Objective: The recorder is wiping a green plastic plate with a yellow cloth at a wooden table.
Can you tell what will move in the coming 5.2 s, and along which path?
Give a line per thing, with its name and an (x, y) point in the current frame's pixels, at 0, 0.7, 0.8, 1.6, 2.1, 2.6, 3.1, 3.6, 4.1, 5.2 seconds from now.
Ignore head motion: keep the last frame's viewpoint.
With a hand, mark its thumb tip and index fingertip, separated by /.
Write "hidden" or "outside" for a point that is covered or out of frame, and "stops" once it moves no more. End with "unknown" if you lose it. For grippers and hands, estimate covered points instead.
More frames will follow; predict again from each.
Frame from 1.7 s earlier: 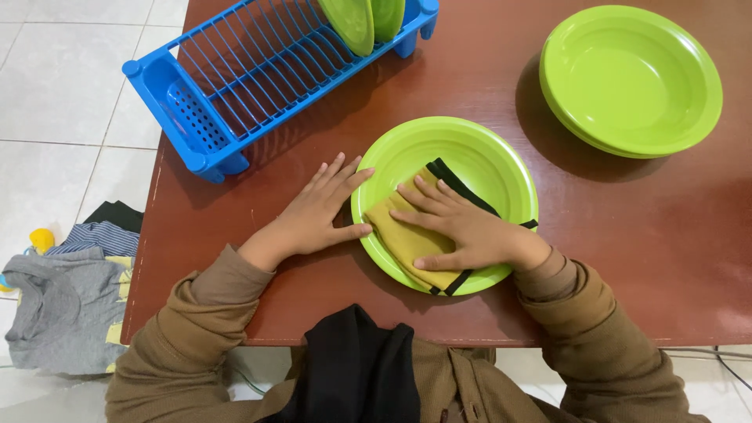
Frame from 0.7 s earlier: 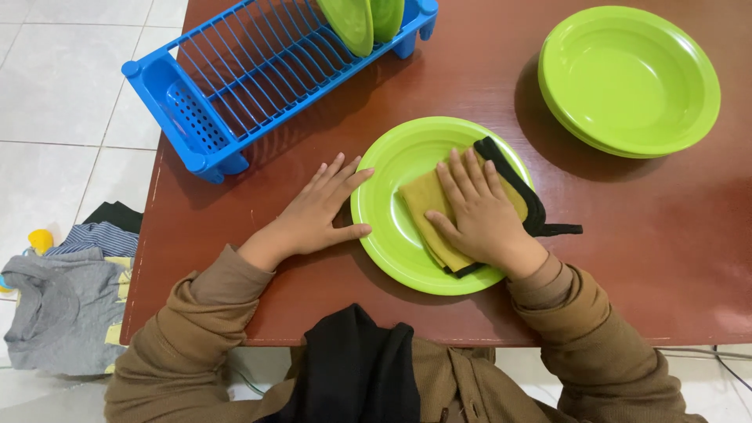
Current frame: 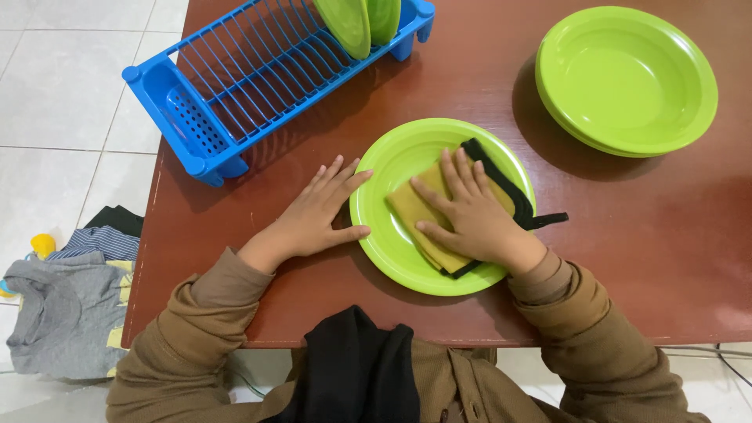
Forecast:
yellow cloth with black trim: (459, 209) (462, 204) (447, 218) (436, 235) (452, 216) (478, 187) (438, 234) (459, 215) (455, 228) (456, 213)
right hand: (420, 227)/(414, 180) (425, 223)/(414, 180) (414, 247)/(394, 208) (421, 260)/(392, 237) (422, 261)/(403, 202) (442, 210)/(436, 167) (417, 259)/(389, 217) (438, 255)/(415, 209) (460, 276)/(416, 247) (434, 264)/(407, 211)

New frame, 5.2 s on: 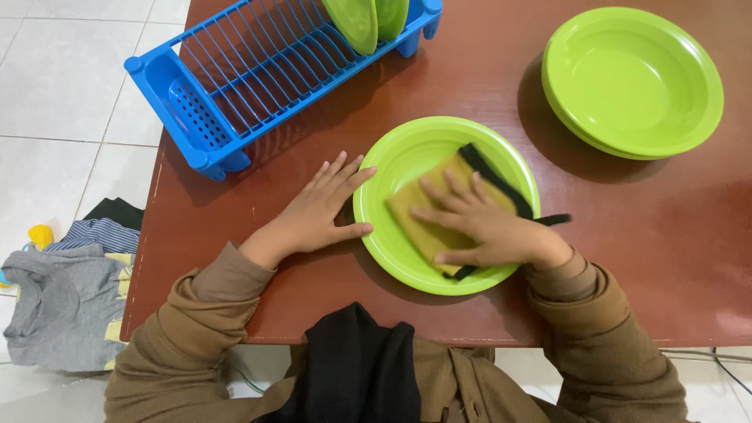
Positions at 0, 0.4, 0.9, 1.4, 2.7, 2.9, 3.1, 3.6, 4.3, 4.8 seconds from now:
yellow cloth with black trim: (459, 211) (470, 190) (463, 191) (460, 199) (467, 198) (453, 204) (467, 194) (441, 223) (448, 229) (472, 203)
right hand: (437, 262)/(410, 209) (429, 220)/(426, 175) (418, 224)/(413, 182) (421, 239)/(408, 198) (430, 249)/(419, 183) (418, 230)/(401, 188) (427, 215)/(425, 165) (428, 242)/(400, 213) (414, 253)/(401, 216) (423, 228)/(433, 164)

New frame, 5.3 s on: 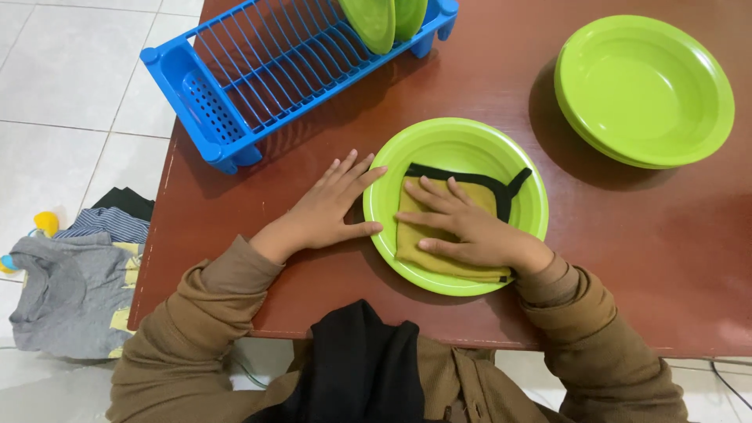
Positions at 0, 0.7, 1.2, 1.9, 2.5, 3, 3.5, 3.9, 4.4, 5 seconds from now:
yellow cloth with black trim: (452, 223) (451, 235) (509, 183) (482, 193) (452, 230) (507, 181) (456, 218) (500, 207) (505, 180) (490, 196)
right hand: (421, 250)/(396, 216) (428, 279)/(396, 228) (471, 193)/(476, 147) (451, 211)/(441, 169) (431, 257)/(400, 217) (471, 192)/(470, 151) (430, 246)/(406, 206) (460, 220)/(461, 168) (467, 193)/(467, 152) (450, 209)/(464, 152)

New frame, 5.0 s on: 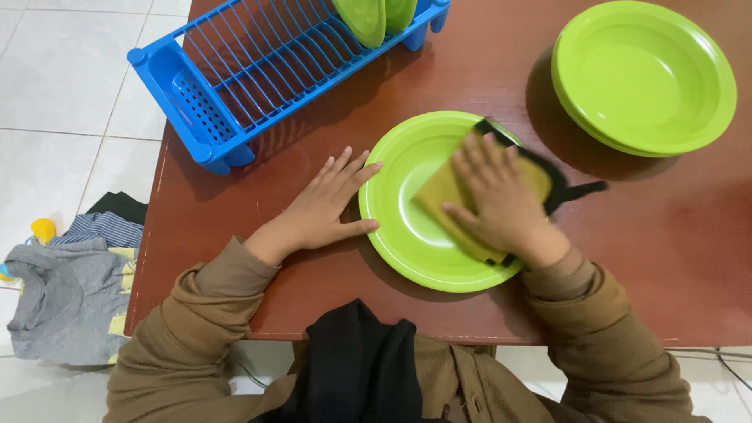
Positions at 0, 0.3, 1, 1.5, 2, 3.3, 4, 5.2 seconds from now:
yellow cloth with black trim: (488, 192) (494, 201) (463, 218) (470, 187) (448, 215) (500, 184) (505, 188) (493, 172)
right hand: (447, 205)/(460, 147) (451, 254)/(443, 172) (425, 245)/(429, 179) (430, 203)/(441, 147) (423, 257)/(400, 198) (464, 195)/(469, 146) (472, 230)/(459, 163) (455, 189)/(458, 141)

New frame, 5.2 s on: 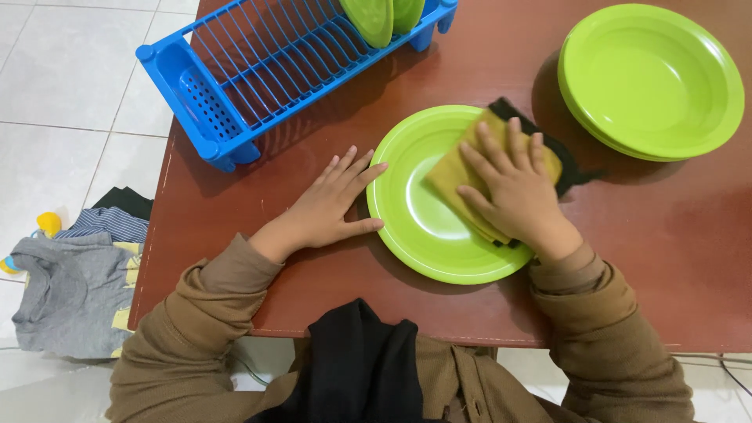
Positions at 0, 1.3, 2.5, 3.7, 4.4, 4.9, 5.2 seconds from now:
yellow cloth with black trim: (499, 174) (498, 190) (470, 180) (469, 210) (437, 206) (466, 184) (443, 194)
right hand: (461, 190)/(465, 143) (463, 213)/(465, 161) (452, 214)/(441, 169) (468, 252)/(449, 216) (431, 261)/(412, 222) (455, 216)/(450, 206) (428, 233)/(411, 193)

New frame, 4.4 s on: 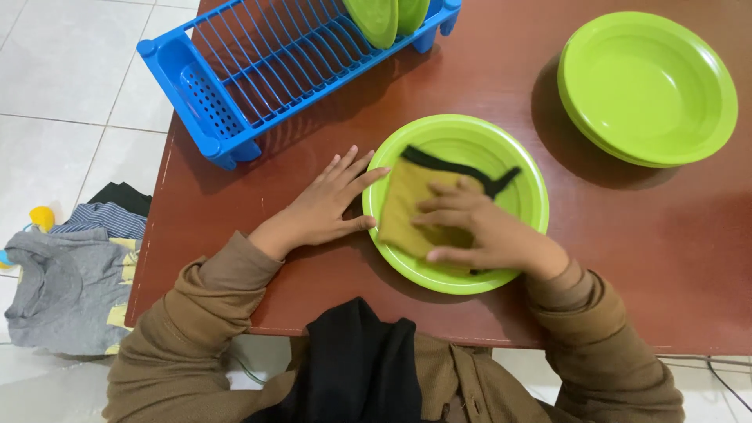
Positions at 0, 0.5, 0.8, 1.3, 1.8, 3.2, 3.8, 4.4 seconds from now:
yellow cloth with black trim: (438, 208) (466, 186) (444, 196) (439, 221) (475, 184) (440, 223) (464, 205) (479, 185)
right hand: (432, 262)/(413, 223) (456, 217)/(450, 208) (428, 234)/(412, 194) (428, 260)/(414, 236) (455, 224)/(444, 181) (434, 270)/(404, 224) (454, 252)/(436, 203) (461, 225)/(452, 181)

